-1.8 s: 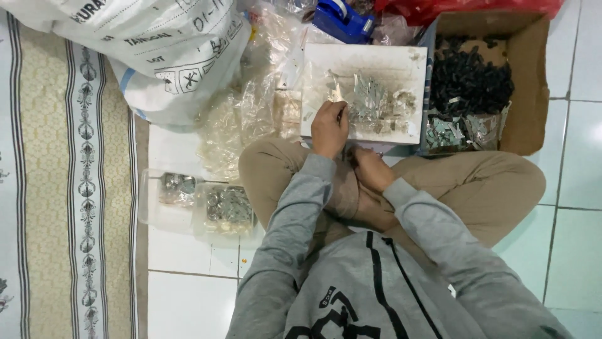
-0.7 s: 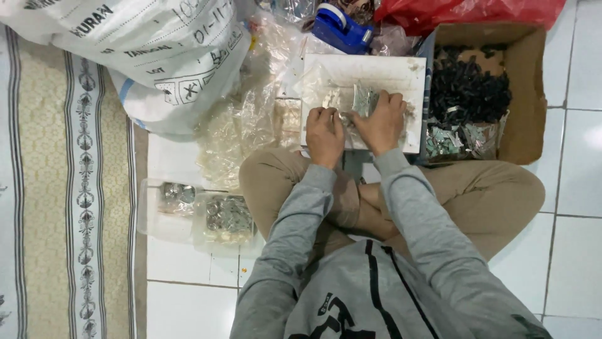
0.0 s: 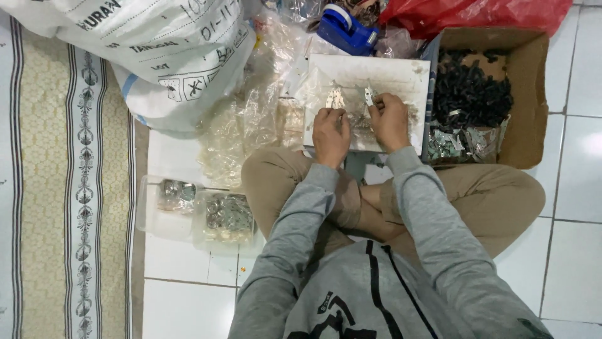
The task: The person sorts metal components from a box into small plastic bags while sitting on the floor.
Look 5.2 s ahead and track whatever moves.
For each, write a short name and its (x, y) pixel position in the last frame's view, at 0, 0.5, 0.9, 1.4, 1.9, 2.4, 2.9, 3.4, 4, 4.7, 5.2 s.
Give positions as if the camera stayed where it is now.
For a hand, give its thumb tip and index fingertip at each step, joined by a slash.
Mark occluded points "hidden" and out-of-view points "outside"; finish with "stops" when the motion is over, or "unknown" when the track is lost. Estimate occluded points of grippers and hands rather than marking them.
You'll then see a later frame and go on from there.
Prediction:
bunch of flat metal pieces: (371, 100) (372, 107) (362, 104) (373, 109) (363, 108) (363, 111) (360, 115) (356, 109) (355, 120) (360, 116) (359, 115)
right hand: (370, 108)/(374, 102) (375, 127)/(383, 115) (352, 119)/(368, 94) (368, 121)/(387, 109) (371, 119)/(374, 111) (372, 119)/(375, 114) (356, 125)/(363, 114) (357, 113)/(363, 95) (361, 123)/(364, 117) (372, 131)/(380, 103) (367, 134)/(377, 105)

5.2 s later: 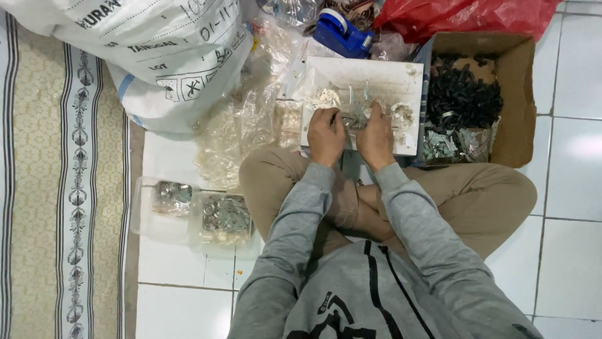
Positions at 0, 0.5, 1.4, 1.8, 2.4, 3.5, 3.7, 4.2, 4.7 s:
bunch of flat metal pieces: (357, 116) (358, 121) (359, 119) (359, 114) (359, 114) (359, 114) (361, 120) (360, 108) (359, 96)
right hand: (365, 135)/(374, 106) (372, 152)/(369, 129) (371, 136)/(380, 117) (399, 136)/(406, 118) (365, 158)/(366, 137) (395, 134)/(394, 125) (374, 133)/(372, 126) (392, 129)/(396, 114) (345, 106)/(373, 82)

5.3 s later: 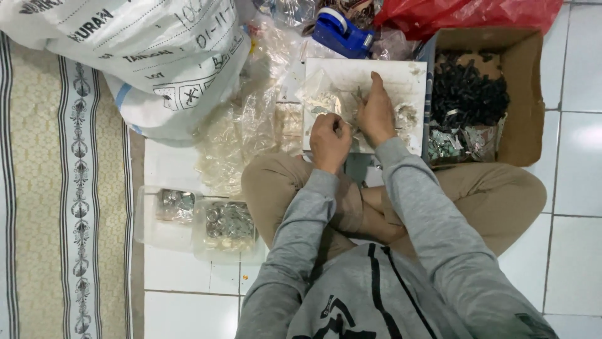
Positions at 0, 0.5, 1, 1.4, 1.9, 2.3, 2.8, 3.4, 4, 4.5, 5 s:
small clear plastic bag: (324, 100) (326, 101) (327, 101) (328, 100) (329, 101) (326, 102) (328, 101) (326, 102) (326, 104) (336, 100) (365, 96)
bunch of flat metal pieces: (357, 102) (360, 120) (359, 121) (356, 118) (359, 118) (356, 117) (352, 120) (351, 124) hidden hidden hidden
left hand: (340, 123)/(341, 122) (345, 120)/(347, 117) (349, 130)/(353, 121) (342, 120)/(346, 114) (339, 117)/(342, 113) (339, 118)/(342, 115) (339, 118)/(343, 114) (341, 120)/(343, 115) (345, 122)/(348, 118) (343, 120)/(337, 115) (363, 122)/(365, 115)
right hand: (361, 105)/(374, 73) (358, 136)/(373, 110) (357, 122)/(372, 104) (369, 126)/(378, 100) (369, 123)/(384, 96) (362, 122)/(363, 101) (363, 118)/(358, 111) (361, 122)/(360, 117) (352, 119)/(361, 98) (365, 114)/(359, 99) (381, 131)/(380, 107)

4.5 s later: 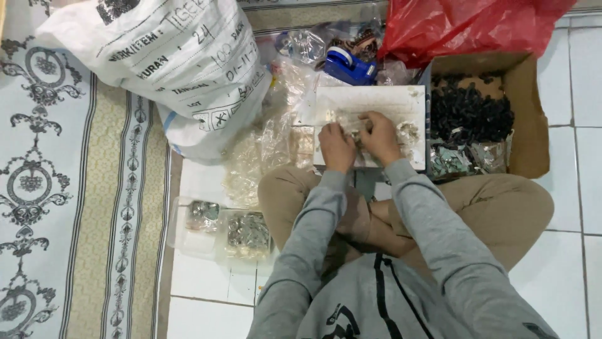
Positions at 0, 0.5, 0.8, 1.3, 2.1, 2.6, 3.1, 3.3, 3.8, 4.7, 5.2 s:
small clear plastic bag: (340, 120) (365, 115) (361, 114) (362, 116) (365, 124) (367, 118) (367, 120) (365, 122) (365, 128) (364, 129) (361, 122)
left hand: (346, 137)/(341, 132) (366, 139)/(367, 133) (363, 145)/(356, 129) (363, 147)/(360, 127) (366, 161)/(360, 140) (363, 154)/(358, 134) (357, 152)/(354, 132) (360, 169)/(353, 138) (362, 171)/(363, 167) (359, 170)/(359, 157) (355, 139)/(351, 138)
right hand: (365, 131)/(359, 118) (380, 144)/(377, 123) (374, 144)/(368, 133) (371, 144)/(367, 135) (381, 154)/(376, 144) (380, 153)/(374, 144) (379, 156)/(371, 144) (380, 161)/(371, 144) (381, 176)/(378, 170) (375, 169)/(376, 153) (374, 137)/(376, 136)

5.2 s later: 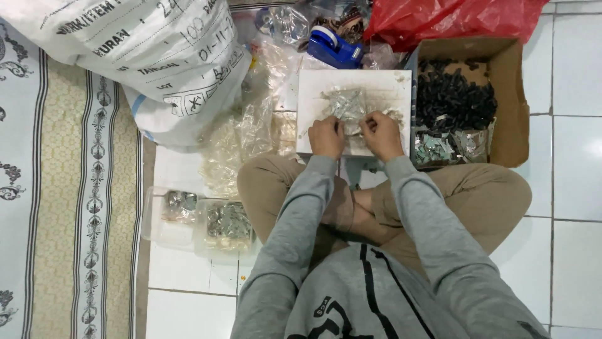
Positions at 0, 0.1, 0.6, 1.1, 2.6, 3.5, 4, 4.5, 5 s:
strip of clear tape: hidden hidden hidden hidden (354, 51) (368, 113) (355, 121) hidden hidden
left hand: (341, 124)/(337, 123) (341, 123)/(338, 127) (368, 141)/(359, 122) (369, 141)/(356, 120) (367, 141)/(356, 118) (357, 138)/(354, 123) (357, 147)/(356, 135) (353, 143)/(355, 139) (355, 139)/(355, 127)
right hand: (361, 123)/(363, 122) (362, 124)/(364, 122) (378, 85)/(376, 76) (344, 43)/(341, 34) (355, 54)/(371, 16) (370, 114)/(388, 90) (355, 121)/(371, 97) (356, 116)/(367, 102) (368, 116)/(392, 108)

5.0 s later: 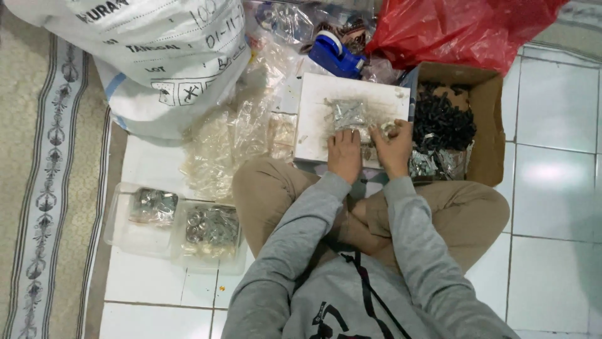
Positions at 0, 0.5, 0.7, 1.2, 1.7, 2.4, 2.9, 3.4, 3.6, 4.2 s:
small clear plastic bag: (350, 115) (365, 130) (350, 136) (353, 131) (324, 124) (213, 228) (221, 219) (220, 222) (220, 222) hidden
left hand: (354, 147)/(356, 135) (358, 135)/(358, 134) (338, 124)/(336, 122) (343, 135)/(328, 122) (307, 143)/(293, 123) (204, 248)/(184, 239) (236, 219)/(221, 209) (431, 176)/(437, 165) (436, 164)/(443, 153) (436, 160)/(438, 158)
right hand: (374, 126)/(396, 121) (378, 149)/(393, 110) (364, 142)/(364, 130) (368, 142)/(378, 130) (344, 125)/(345, 120) (206, 234)/(190, 233) (260, 232)/(245, 229) (475, 161)/(503, 166) (470, 170)/(469, 166) (455, 171)/(457, 154)

